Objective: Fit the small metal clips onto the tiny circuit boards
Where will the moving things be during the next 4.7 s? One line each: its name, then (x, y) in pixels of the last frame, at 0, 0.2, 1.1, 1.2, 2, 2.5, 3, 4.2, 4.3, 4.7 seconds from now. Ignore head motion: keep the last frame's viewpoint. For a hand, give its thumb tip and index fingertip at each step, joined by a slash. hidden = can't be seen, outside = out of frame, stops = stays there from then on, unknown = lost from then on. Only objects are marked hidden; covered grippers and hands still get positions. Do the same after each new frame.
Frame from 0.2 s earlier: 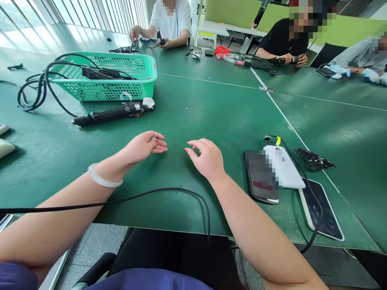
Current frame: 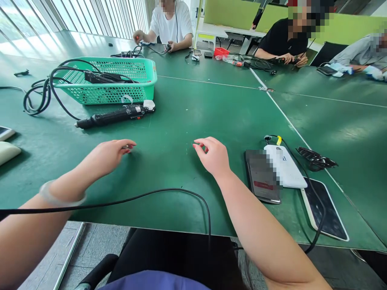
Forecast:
tiny grey circuit board: (128, 147) (97, 154) (88, 148) (93, 146) (168, 139) (174, 144) (177, 148) stops
left hand: (129, 148)/(135, 146) (100, 155)/(103, 147) (95, 150)/(98, 144) (103, 148)/(104, 142) (175, 140)/(176, 136) (177, 148)/(181, 142) (181, 152)/(182, 146) stops
right hand: (196, 145)/(194, 144) (200, 143)/(194, 145) (200, 144)/(195, 147) (200, 144)/(195, 147) (182, 159)/(178, 156) (186, 154)/(185, 156) (187, 149)/(188, 147) (186, 148)/(184, 152) (186, 148)/(184, 152) (185, 150)/(185, 156)

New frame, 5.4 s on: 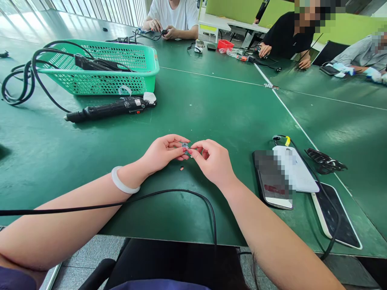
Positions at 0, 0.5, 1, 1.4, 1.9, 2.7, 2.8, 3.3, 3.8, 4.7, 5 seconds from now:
tiny grey circuit board: (185, 147) (188, 149) (188, 148) (188, 148) (179, 141) (186, 151) (186, 151) (182, 143) (179, 141) (187, 148) (185, 145)
small silver clip: (185, 159) (185, 159) (185, 159) (185, 159) (185, 159) (189, 151) (189, 151) hidden hidden hidden hidden
left hand: (188, 149)/(188, 144) (190, 155)/(192, 144) (189, 155)/(192, 143) (189, 155)/(192, 145) (181, 142)/(183, 135) (192, 152)/(187, 149) (192, 152)/(186, 149) (181, 144)/(180, 141) (179, 141)/(181, 135) (190, 154)/(185, 146) (186, 149)/(182, 142)
right hand: (191, 151)/(190, 153) (195, 150)/(191, 153) (196, 148)/(193, 152) (194, 149)/(192, 152) (191, 156)/(189, 151) (188, 147)/(189, 150) (187, 148)/(188, 151) (193, 149)/(192, 149) (188, 163)/(186, 168) (192, 149)/(196, 153) (191, 150)/(197, 153)

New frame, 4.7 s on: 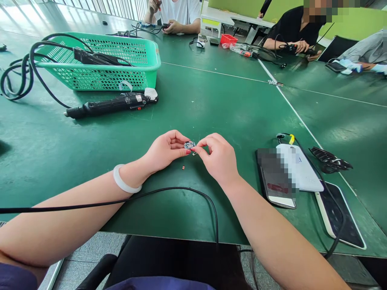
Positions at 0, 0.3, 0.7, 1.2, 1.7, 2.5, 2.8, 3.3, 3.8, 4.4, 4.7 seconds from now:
tiny grey circuit board: (189, 145) (187, 142) (183, 137) (184, 139) (185, 141) (188, 146) (190, 150) (190, 150) (188, 147) (184, 139) (185, 142)
small copper clip: (183, 168) (183, 168) hidden hidden hidden (196, 145) (195, 148) hidden hidden hidden hidden
left hand: (192, 151)/(187, 143) (188, 146)/(184, 139) (182, 140)/(181, 135) (186, 142)/(183, 137) (188, 144)/(184, 138) (192, 152)/(185, 145) (193, 158)/(186, 150) (193, 156)/(185, 149) (192, 152)/(184, 146) (187, 144)/(181, 138) (189, 147)/(183, 141)
right hand: (194, 146)/(198, 151) (194, 147)/(199, 151) (186, 163)/(185, 169) (187, 164)/(187, 169) (190, 163)/(188, 168) (201, 146)/(199, 150) (199, 148)/(199, 152) (202, 146)/(198, 152) (199, 149)/(193, 148) (191, 159)/(191, 158) (193, 157)/(190, 162)

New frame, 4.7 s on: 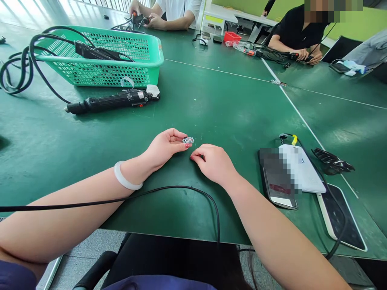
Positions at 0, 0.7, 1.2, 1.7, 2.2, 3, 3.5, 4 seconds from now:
tiny grey circuit board: (188, 140) (192, 145) (191, 144) (187, 142) (187, 143) (188, 144) (191, 150) (192, 150)
left hand: (192, 145)/(185, 139) (195, 149)/(189, 143) (196, 150)/(191, 142) (194, 146)/(188, 140) (194, 147)/(187, 141) (194, 150)/(187, 142) (196, 156)/(197, 144) (195, 156)/(197, 148)
right hand: (195, 155)/(192, 161) (198, 145)/(198, 145) (196, 147)/(197, 143) (201, 152)/(198, 149) (202, 150)/(200, 154) (205, 152)/(203, 157) (203, 148)/(199, 153) (201, 149)/(199, 154)

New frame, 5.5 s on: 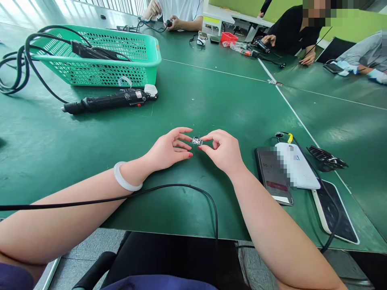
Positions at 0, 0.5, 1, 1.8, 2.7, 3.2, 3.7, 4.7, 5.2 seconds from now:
tiny grey circuit board: (197, 142) (183, 142) (178, 138) (95, 141) (89, 151) (165, 157) (184, 137) (192, 141) (190, 140)
left hand: (192, 155)/(191, 132) (188, 140)/(194, 140) (182, 138)/(187, 134) (92, 145)/(101, 145) (85, 151)/(96, 144) (169, 159)/(171, 159) (189, 135)/(191, 134) (195, 150)/(197, 135) (193, 150)/(195, 135)
right hand: (201, 146)/(201, 142) (185, 146)/(186, 144) (191, 144)/(193, 137) (212, 136)/(210, 132) (210, 138)/(209, 132) (208, 139)/(207, 133) (200, 149)/(196, 144) (200, 137)/(200, 138) (199, 141)/(198, 140)

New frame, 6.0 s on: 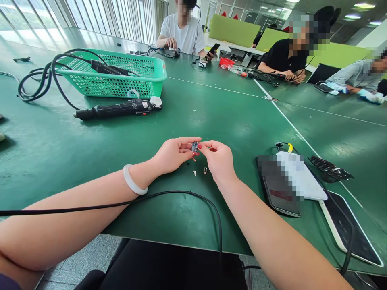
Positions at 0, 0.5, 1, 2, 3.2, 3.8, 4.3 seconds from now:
tiny grey circuit board: (195, 147) (192, 146) (188, 144) (191, 146) (193, 149) (194, 155) (196, 154)
left hand: (197, 154)/(201, 140) (197, 149)/(200, 141) (191, 146)/(195, 140) (194, 150)/(194, 143) (198, 151)/(197, 149) (202, 158)/(200, 157) (198, 156)/(199, 153)
right hand: (198, 144)/(198, 147) (196, 145)/(197, 149) (194, 156)/(195, 154) (202, 146)/(204, 147) (204, 149)/(194, 148) (200, 155)/(197, 151) (201, 150)/(198, 148)

